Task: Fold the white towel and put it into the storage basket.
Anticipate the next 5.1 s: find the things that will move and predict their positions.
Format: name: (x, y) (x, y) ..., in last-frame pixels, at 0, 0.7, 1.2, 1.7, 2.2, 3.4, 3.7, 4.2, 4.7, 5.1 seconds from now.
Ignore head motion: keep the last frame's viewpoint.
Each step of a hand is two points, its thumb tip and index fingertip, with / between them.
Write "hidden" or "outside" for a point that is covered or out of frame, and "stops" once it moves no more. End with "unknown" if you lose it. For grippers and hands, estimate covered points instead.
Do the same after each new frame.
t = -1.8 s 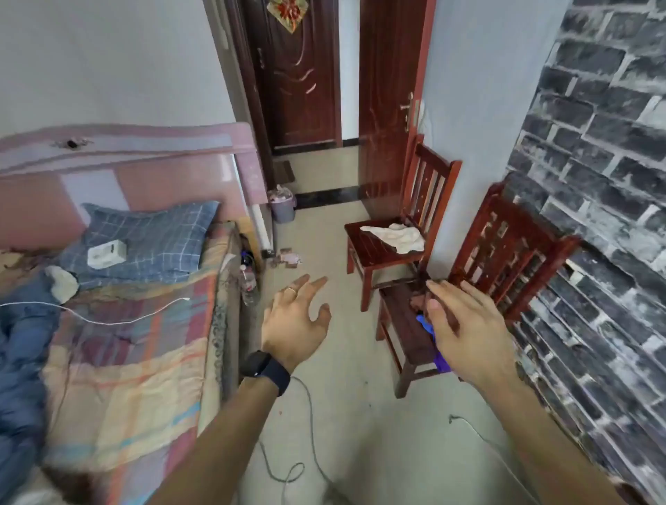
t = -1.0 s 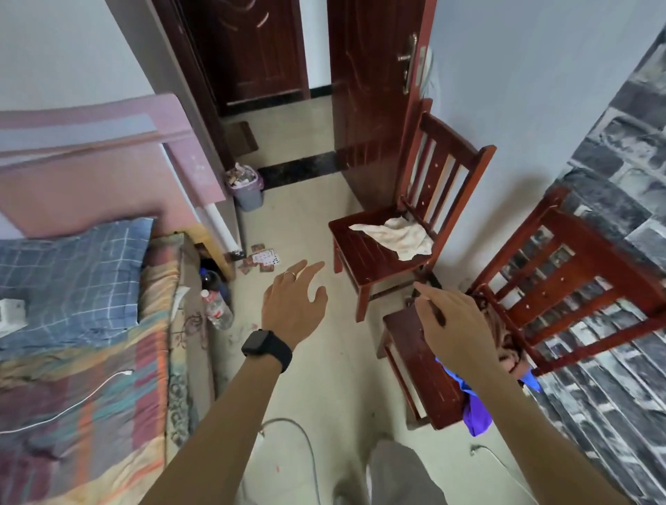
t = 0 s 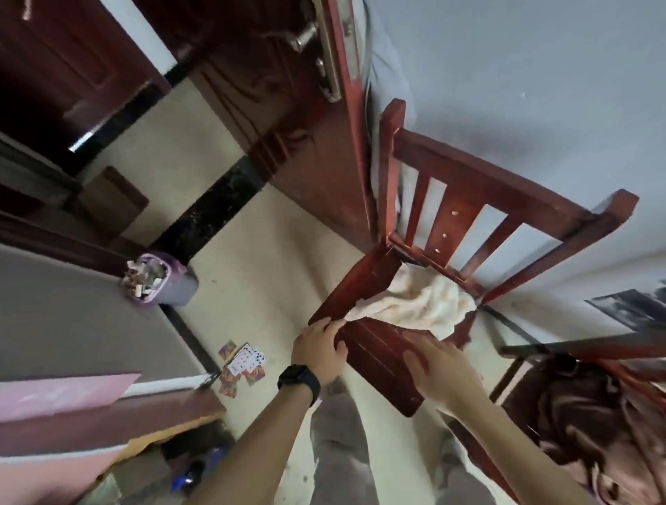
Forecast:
white towel with orange leaf pattern: (421, 301) (421, 301) (420, 306) (394, 330) (372, 364) (342, 244) (341, 273) (462, 256) (493, 311) (408, 354)
left hand: (342, 341)/(344, 319) (332, 325)/(339, 304) (359, 322)/(360, 315) (376, 289)/(387, 279) (361, 258)/(374, 265) (262, 99)/(275, 89) (310, 160)/(326, 146) (347, 316)/(393, 245) (442, 337)/(437, 338) (447, 351)/(456, 336)
right hand: (409, 350)/(406, 330) (371, 313)/(368, 291) (371, 331)/(375, 320) (390, 330)/(387, 342) (366, 333)/(386, 291) (436, 330)/(432, 316) (342, 230)/(323, 213) (561, 73)/(497, 99) (614, 289)/(646, 311) (403, 367)/(439, 367)

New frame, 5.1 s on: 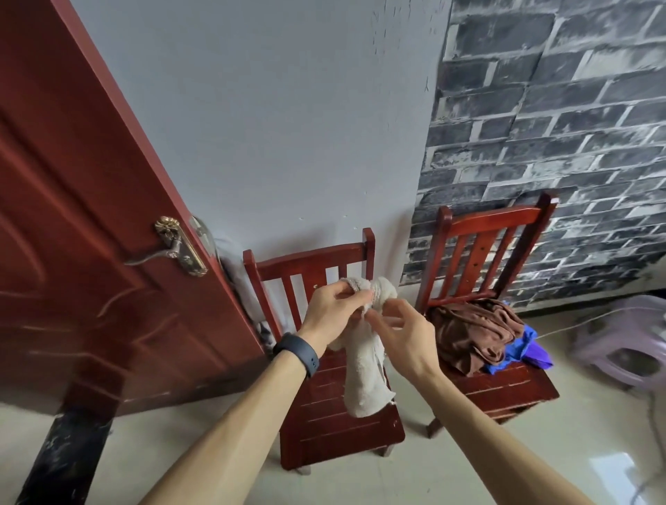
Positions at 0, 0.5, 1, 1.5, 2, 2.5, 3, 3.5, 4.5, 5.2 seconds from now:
white towel with orange leaf pattern: (364, 349) (351, 326) (335, 327) (343, 335) (346, 349) (347, 355) (352, 409) (347, 409) (337, 389) (332, 379)
left hand: (372, 290)/(370, 290) (302, 292)/(295, 285) (262, 283)/(260, 304) (273, 299)/(269, 291) (258, 321)/(277, 319) (271, 341)/(275, 335) (274, 427)/(280, 425) (289, 386)/(280, 403) (300, 445)/(290, 448) (293, 418)/(292, 418)
right hand: (368, 311)/(376, 307) (405, 289)/(401, 295) (432, 274)/(429, 283) (410, 293)/(409, 293) (418, 279)/(420, 283) (419, 311)/(411, 301) (426, 395)/(424, 391) (398, 368)/(396, 369) (385, 430)/(395, 429) (382, 409)/(386, 416)

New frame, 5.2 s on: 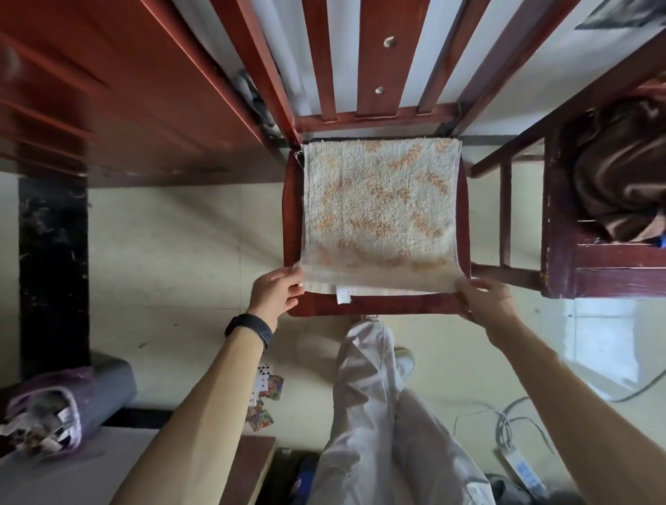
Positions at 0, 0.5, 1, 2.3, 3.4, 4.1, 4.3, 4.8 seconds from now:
white towel with orange leaf pattern: (380, 217) (378, 217) (378, 217) (478, 352) (408, 159) (380, 268) (381, 258) (376, 244)
left hand: (305, 269)/(303, 268) (308, 282)/(302, 284) (308, 277)/(302, 282) (268, 331)/(251, 320) (261, 204)/(264, 196) (306, 310)/(302, 310) (304, 261)/(302, 259) (302, 213)/(299, 213)
right hand: (455, 277)/(457, 285) (446, 280)/(449, 284) (447, 282)/(451, 287) outside (577, 212)/(577, 200) (471, 316)/(469, 314) (468, 248)/(468, 247) (452, 199)/(453, 203)

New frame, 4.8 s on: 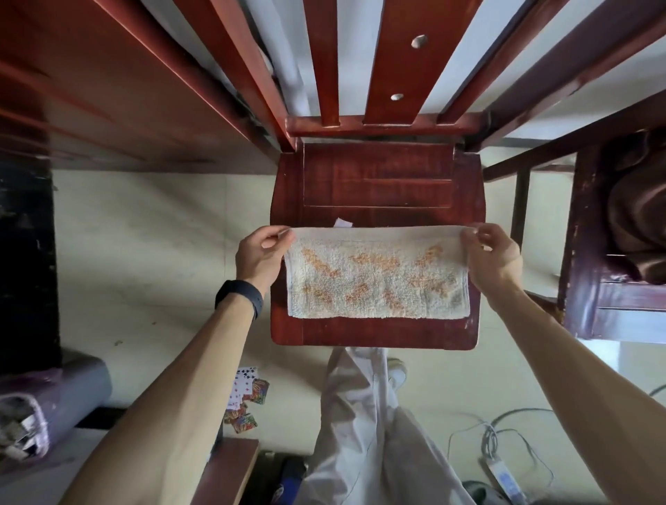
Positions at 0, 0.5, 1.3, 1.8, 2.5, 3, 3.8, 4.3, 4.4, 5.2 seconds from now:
white towel with orange leaf pattern: (378, 273) (378, 274) (376, 272) (383, 251) (384, 288) (392, 317) (384, 275) stops
left hand: (293, 233)/(290, 231) (297, 235)/(290, 227) (342, 279)/(330, 242) (347, 308)/(327, 300) (344, 357)/(325, 353) (339, 402)/(351, 376) (342, 232)/(334, 255) (345, 226)/(335, 242) (344, 225)/(334, 239) (379, 281)/(379, 243)
right hand: (470, 227)/(470, 230) (467, 229)/(468, 227) (410, 262)/(427, 234) (409, 258)/(410, 218) (433, 358)/(437, 359) (444, 391)/(438, 368) (431, 231)/(426, 252) (428, 230)/(433, 249) (428, 230)/(433, 246) (394, 282)/(408, 249)

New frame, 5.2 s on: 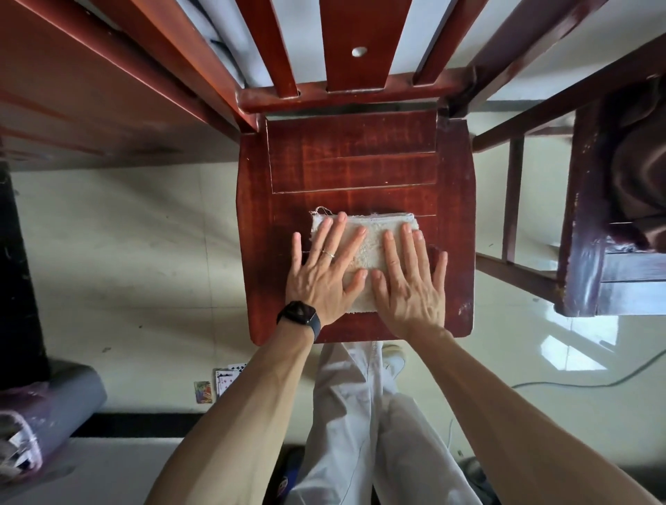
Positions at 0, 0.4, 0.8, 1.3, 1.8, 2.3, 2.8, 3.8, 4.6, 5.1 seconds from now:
white towel with orange leaf pattern: (368, 260) (365, 263) (365, 262) (387, 272) outside hidden hidden hidden outside outside
left hand: (361, 271)/(358, 229) (336, 257)/(311, 248) (327, 253)/(318, 251) (344, 262)/(348, 247) unknown
right hand: (377, 270)/(391, 233) (401, 263)/(422, 254) (391, 261)/(410, 250) (443, 295)/(445, 270) unknown

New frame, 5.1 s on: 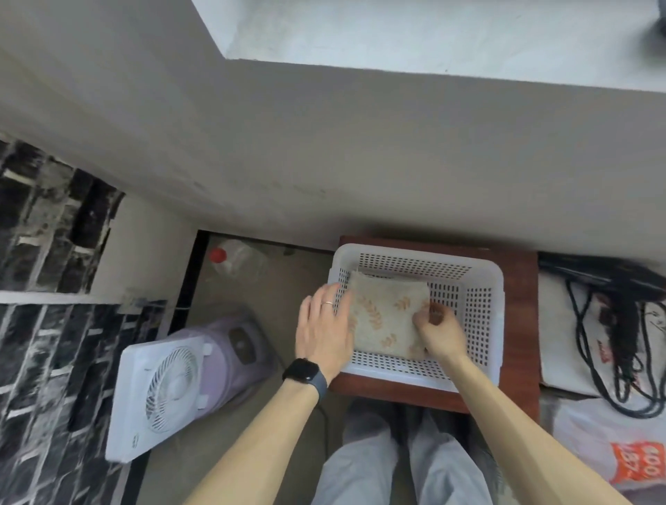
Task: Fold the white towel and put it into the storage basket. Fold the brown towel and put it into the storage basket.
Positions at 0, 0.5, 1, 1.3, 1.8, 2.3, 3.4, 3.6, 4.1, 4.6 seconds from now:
left hand: (348, 327)/(348, 293) (367, 330)/(373, 279) (352, 359)/(344, 322) outside/(190, 490) unknown
right hand: (418, 310)/(423, 306) (409, 332)/(408, 293) (411, 351)/(389, 326) outside/(228, 499) unknown

